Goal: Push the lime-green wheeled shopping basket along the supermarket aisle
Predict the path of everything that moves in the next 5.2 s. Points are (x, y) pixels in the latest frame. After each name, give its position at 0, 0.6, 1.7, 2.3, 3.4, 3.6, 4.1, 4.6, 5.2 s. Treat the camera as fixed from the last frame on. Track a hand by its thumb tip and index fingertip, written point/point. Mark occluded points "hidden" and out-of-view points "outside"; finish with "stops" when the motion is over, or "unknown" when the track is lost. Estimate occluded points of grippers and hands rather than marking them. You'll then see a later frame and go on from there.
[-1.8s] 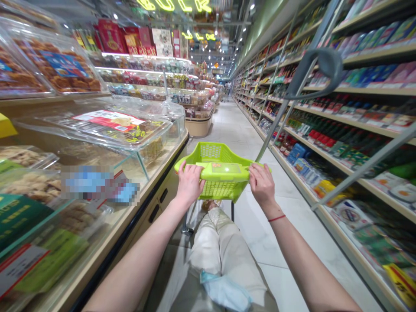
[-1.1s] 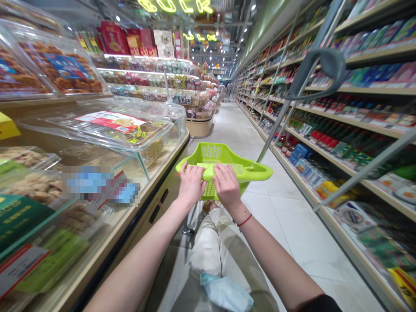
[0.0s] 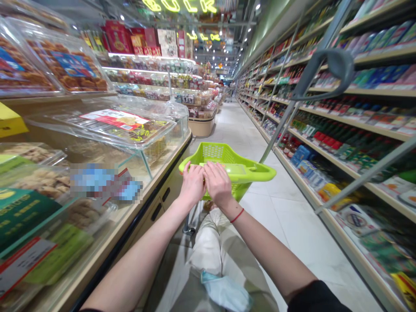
small white wipe: hidden hidden (237, 170) (212, 159) (215, 158) (217, 159) (222, 163) (228, 166) hidden
left hand: (205, 178)/(209, 173) (198, 179)/(207, 169) (194, 178)/(201, 171) (204, 178)/(204, 170) (209, 179)/(205, 171) stops
right hand: (206, 174)/(203, 166) (245, 177)/(240, 166) (240, 179)/(233, 168) (211, 160)/(212, 163) (213, 157)/(218, 159) (213, 163)/(215, 165) (224, 164)/(223, 165) (229, 168)/(227, 166) (235, 157)/(236, 162)

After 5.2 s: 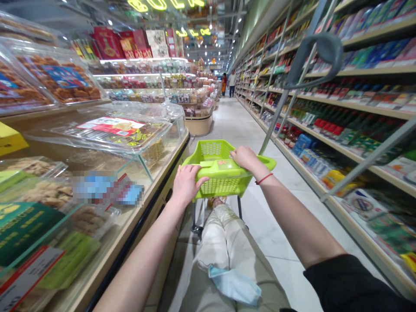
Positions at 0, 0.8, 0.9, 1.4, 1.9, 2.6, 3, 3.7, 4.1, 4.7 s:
small white wipe: hidden hidden hidden hidden hidden (209, 157) (214, 160) (223, 167) (229, 171) (230, 170)
left hand: (206, 176)/(202, 170) (206, 177)/(201, 169) (206, 177)/(201, 169) (206, 178)/(200, 170) (205, 178)/(200, 171) (206, 179)/(200, 171) (206, 179)/(200, 172) (193, 180)/(195, 159) (196, 180)/(199, 170) (213, 178)/(209, 165)
right hand: (231, 152)/(233, 158) (230, 156)/(229, 161) (227, 153)/(229, 159) (220, 172)/(218, 163) (211, 160)/(213, 162) (207, 155)/(212, 159) (207, 167)/(208, 166) (195, 181)/(187, 172) (232, 175)/(225, 168) (211, 175)/(204, 167)

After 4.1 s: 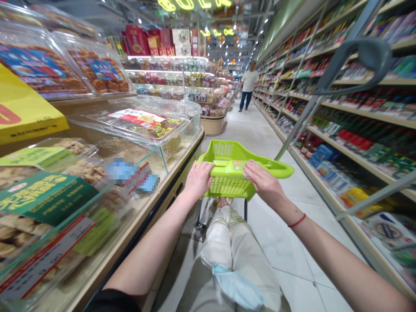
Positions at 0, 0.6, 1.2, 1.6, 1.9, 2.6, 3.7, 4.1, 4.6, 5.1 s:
small white wipe: (246, 172) (246, 171) (247, 170) (255, 170) (260, 169) (229, 166) (241, 165) (246, 165) (246, 160) hidden
left hand: (210, 177)/(215, 167) (228, 177)/(225, 164) (229, 175)/(225, 165) (227, 175)/(224, 167) (227, 175)/(224, 166) (226, 176)/(224, 167) (224, 175)/(224, 168) (221, 176)/(221, 166) (209, 174)/(212, 162) (205, 173)/(207, 159)
right hand: (248, 177)/(241, 169) (227, 174)/(221, 165) (246, 172)/(242, 165) (227, 171)/(222, 165) (262, 174)/(257, 166) (229, 173)/(224, 166) (228, 166)/(224, 163) (246, 170)/(241, 164) (238, 170)/(235, 164) (213, 174)/(209, 165)

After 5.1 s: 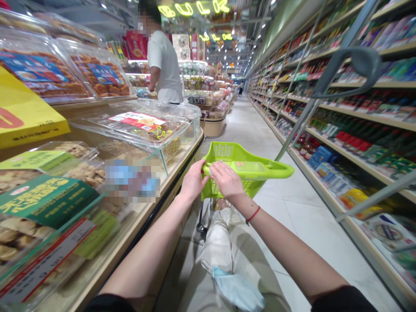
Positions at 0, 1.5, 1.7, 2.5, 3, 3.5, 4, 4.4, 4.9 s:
small white wipe: hidden hidden hidden (232, 171) (225, 160) (232, 167) (234, 162) (232, 171) (235, 157)
left hand: (205, 175)/(207, 161) (208, 177)/(205, 158) (205, 177)/(202, 158) (204, 178)/(206, 166) (227, 176)/(223, 168) (230, 176)/(225, 168) stops
right hand: (213, 176)/(209, 167) (218, 174)/(213, 167) (209, 165)/(205, 163) (237, 175)/(230, 168) (227, 157)/(226, 163) (235, 167)/(231, 163) (235, 157)/(234, 163) (235, 174)/(230, 166) (238, 156)/(237, 160)

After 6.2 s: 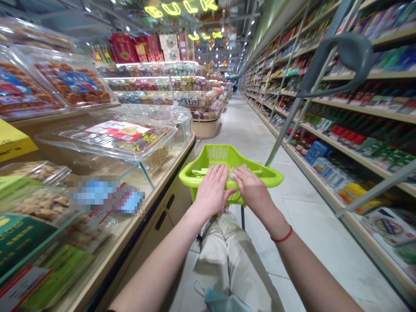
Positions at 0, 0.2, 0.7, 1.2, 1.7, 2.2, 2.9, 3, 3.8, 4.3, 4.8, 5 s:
lime-green wheeled shopping basket: (228, 175) (228, 174) (227, 175) (226, 174) (226, 174) (226, 174) (228, 174) (228, 175) (226, 166) (230, 156) (242, 152) (241, 156)
small white wipe: (234, 174) (237, 181) (231, 165) (239, 175) (239, 169) (228, 180) (256, 178) (247, 178) (244, 164) (255, 161) (268, 160) (248, 154)
left hand: (232, 188)/(229, 169) (231, 188)/(229, 171) (230, 186)/(228, 171) (230, 187)/(226, 170) (227, 185)/(225, 170) (227, 186)/(226, 171) (230, 185)/(229, 170) (229, 185)/(228, 170) (216, 165)/(216, 153) (251, 165)/(250, 146) (226, 151)/(222, 146) (217, 150)/(213, 148)
right hand: (236, 177)/(231, 171) (239, 186)/(232, 176) (233, 164)/(231, 165) (241, 175)/(236, 170) (240, 171)/(236, 167) (231, 186)/(225, 175) (260, 184)/(253, 173) (251, 184)/(242, 174) (246, 165)/(243, 162) (264, 150)/(255, 152) (275, 150)/(269, 154) (250, 148)/(245, 150)

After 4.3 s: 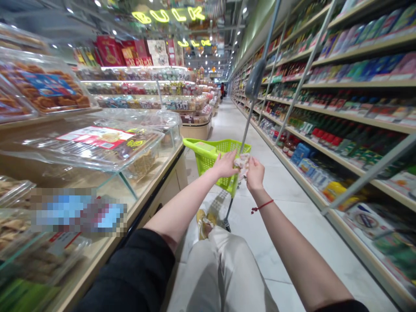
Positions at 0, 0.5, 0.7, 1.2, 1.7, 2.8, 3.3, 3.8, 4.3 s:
lime-green wheeled shopping basket: (218, 162) (230, 158) (229, 161) (227, 162) (222, 171) (225, 182) stops
small white wipe: (242, 166) (255, 165) (236, 159) (239, 165) (234, 175) hidden (202, 180) (210, 182) (218, 183)
left hand: (239, 170)/(238, 152) (214, 157)/(210, 152) (205, 156)/(202, 154) (194, 152)/(192, 152) (181, 166)/(179, 163) (193, 176)/(181, 160) (188, 176)/(178, 161) (189, 184)/(189, 170) (185, 190)/(191, 172)
right hand: (250, 156)/(242, 158) (261, 155)/(256, 159) (237, 154)/(233, 155) (239, 159)/(236, 160) (234, 174)/(232, 174) (197, 178)/(192, 176) (208, 188)/(201, 177) (196, 183)/(190, 173) (221, 188)/(215, 181)

